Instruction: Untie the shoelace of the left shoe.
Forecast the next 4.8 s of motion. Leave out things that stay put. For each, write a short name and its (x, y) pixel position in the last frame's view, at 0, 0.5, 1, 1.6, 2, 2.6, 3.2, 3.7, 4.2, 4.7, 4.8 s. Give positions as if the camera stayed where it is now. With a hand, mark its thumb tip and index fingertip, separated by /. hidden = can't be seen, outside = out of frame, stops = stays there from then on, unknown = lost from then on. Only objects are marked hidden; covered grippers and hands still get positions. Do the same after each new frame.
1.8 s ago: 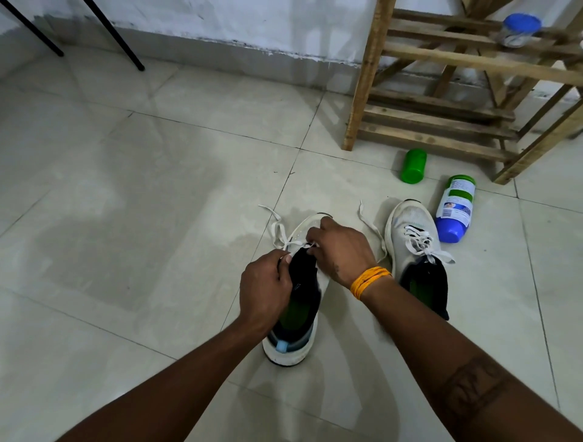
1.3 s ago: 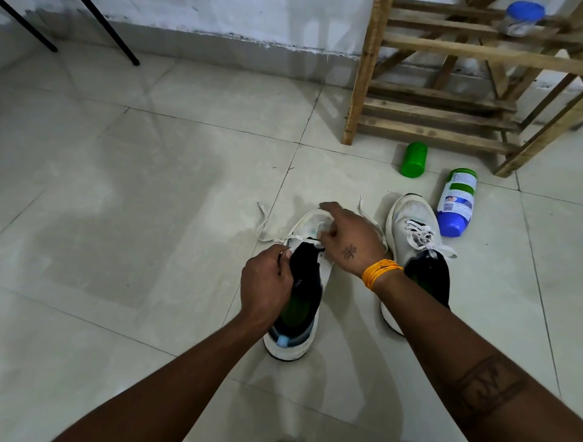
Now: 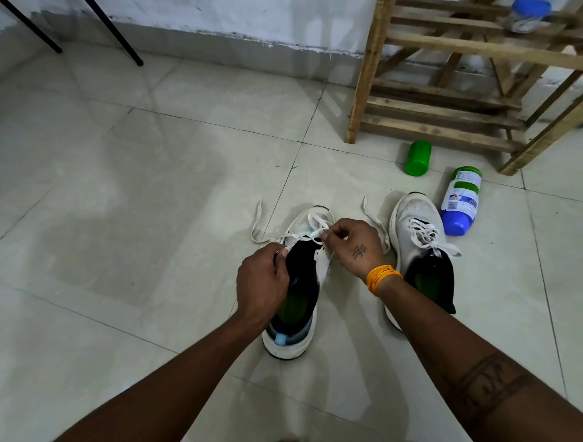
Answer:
white shoelace: (312, 232) (310, 233) (290, 238) (294, 232) (323, 235) (335, 239) (341, 232) (349, 238) stops
left hand: (279, 249)/(284, 259) (279, 248)/(283, 257) (277, 248)/(281, 257) (279, 248)/(285, 258) (279, 249)/(283, 261) (278, 249)/(284, 261) (273, 248)/(281, 252) (270, 253)/(277, 255) (294, 244)/(295, 240) (292, 244)/(295, 241) (289, 242)/(294, 242)
right hand: (323, 233)/(328, 238) (330, 234)/(326, 224) (308, 237)/(310, 233) (307, 243)/(304, 233) (348, 219)/(350, 211) (349, 204)/(349, 206) (304, 248)/(309, 252) (306, 249)/(311, 253) (306, 245)/(305, 248) stops

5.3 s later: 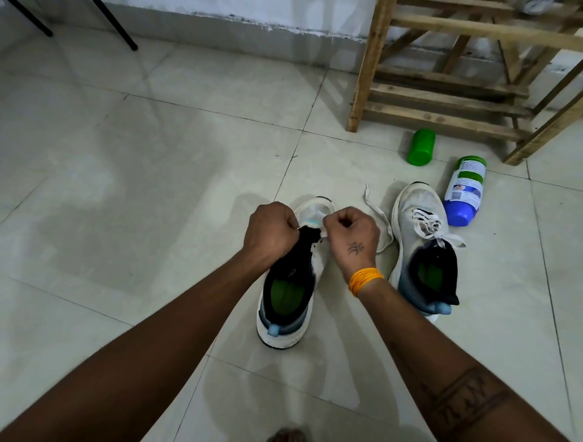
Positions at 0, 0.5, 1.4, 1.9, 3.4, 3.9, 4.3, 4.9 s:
white shoelace: (381, 228) (336, 225) (318, 226) (341, 221) (335, 231) (322, 237) (346, 228) (322, 244)
left hand: (292, 232)/(297, 231) (329, 265)/(306, 265) (314, 266)/(304, 258) (299, 264)/(299, 254) (316, 267)/(304, 253) stops
right hand: (331, 215)/(330, 221) (339, 239)/(343, 250) (330, 223)/(317, 218) (366, 212)/(366, 207) (356, 233)/(355, 205) (327, 234)/(321, 231) (370, 214)/(375, 206) (326, 236)/(327, 243)

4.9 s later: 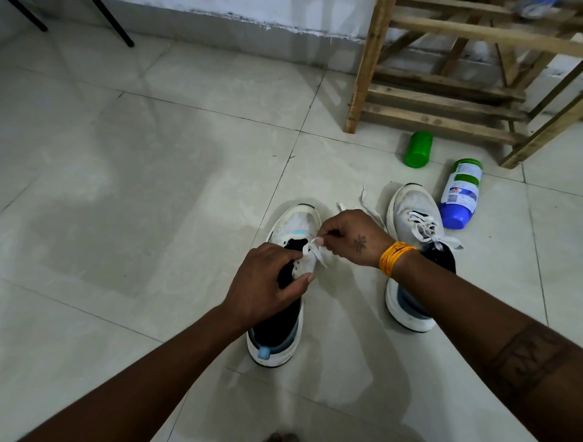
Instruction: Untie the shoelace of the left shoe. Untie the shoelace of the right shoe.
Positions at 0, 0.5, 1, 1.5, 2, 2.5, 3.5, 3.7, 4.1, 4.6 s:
white sneaker: (286, 283) (284, 282) (284, 282) (281, 280) (275, 278) (285, 270) stops
white shoelace: (319, 246) (315, 241) (348, 220) (352, 220) (352, 224) (341, 226) (552, 157) outside (569, 292) (556, 309)
left hand: (310, 273)/(301, 257) (309, 273)/(299, 255) (309, 272)/(299, 255) (305, 268)/(294, 251) (310, 234)/(299, 229) (325, 223)/(337, 209) (520, 165)/(525, 170) (557, 196)/(566, 201) (535, 276)/(538, 289) (540, 294)/(539, 294)
right hand: (323, 238)/(324, 245) (320, 245)/(316, 241) (318, 244)/(311, 235) (333, 234)/(326, 240) (327, 256)/(355, 233) (357, 231)/(359, 229) (560, 185)/(577, 180) outside (565, 304)/(580, 312) (560, 309)/(559, 321)

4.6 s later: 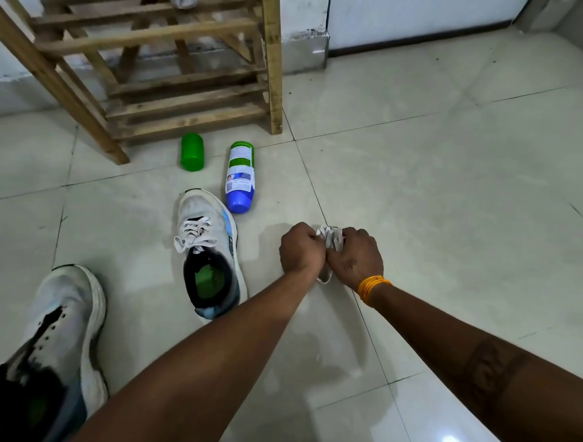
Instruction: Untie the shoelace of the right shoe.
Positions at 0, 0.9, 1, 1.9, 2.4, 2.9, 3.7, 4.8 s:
white shoelace: (330, 242) (319, 248) stops
left hand: (314, 236)/(315, 236) (152, 249)/(161, 240) (149, 267)/(161, 254) (182, 240)/(184, 242) (141, 232)/(136, 234) (175, 249)/(181, 240) (191, 249)/(188, 248) (174, 231)/(190, 245)
right hand: (326, 241)/(337, 248) (226, 242)/(218, 238) (215, 232)/(206, 231) (204, 251)/(203, 245) (206, 241)/(206, 243) (211, 233)/(207, 235) (204, 239)/(209, 239) (201, 250)/(203, 246)

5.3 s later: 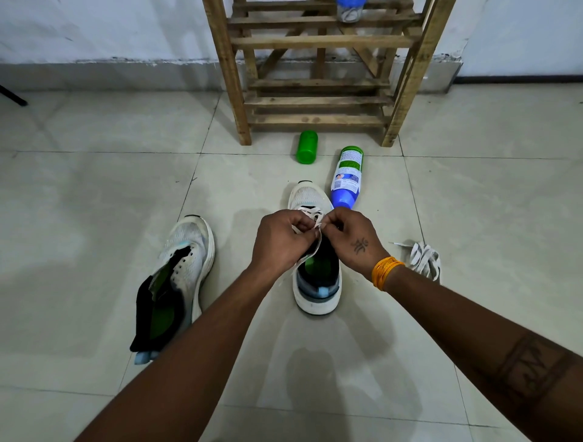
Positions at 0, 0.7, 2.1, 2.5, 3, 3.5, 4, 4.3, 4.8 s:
white sneaker: (316, 250) (316, 250) (318, 254) (318, 256) (315, 256) (315, 258) (317, 253) (318, 255) (311, 263)
white shoelace: (313, 221) (312, 219) (317, 224) (320, 219) (312, 226) (313, 221) (316, 223) (318, 217) (297, 225)
left hand: (314, 229)/(314, 228) (291, 210)/(290, 210) (291, 244)/(287, 247) (316, 242)/(322, 227) (278, 228)/(281, 226) (323, 247)/(322, 241) (277, 225)/(276, 219) (321, 244)/(323, 241) (319, 245)/(313, 246)
right hand: (327, 225)/(325, 229) (328, 222)/(326, 209) (343, 238)/(350, 254) (331, 247)/(340, 254) (336, 246)/(343, 257) (336, 246)/(343, 257) (340, 243)/(348, 255) (337, 244)/(345, 253) (333, 245)/(339, 258)

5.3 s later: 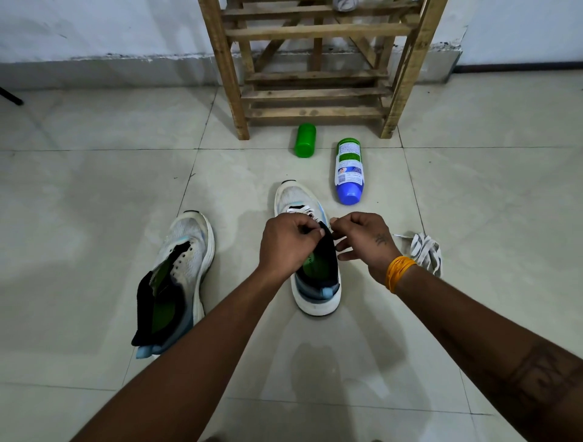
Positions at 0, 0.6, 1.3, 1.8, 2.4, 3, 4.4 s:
left hand: (320, 229)/(321, 231) (319, 233)/(322, 235) (315, 235)/(321, 235) (322, 234)/(323, 229) (318, 236)/(320, 239) (325, 236)/(323, 237) (296, 209)/(279, 204)
right hand: (334, 223)/(334, 234) (334, 224)/(332, 231) (334, 228)/(333, 231) (336, 226)/(336, 235) (333, 228)/(333, 241) (334, 232)/(335, 237) (336, 235)/(342, 236)

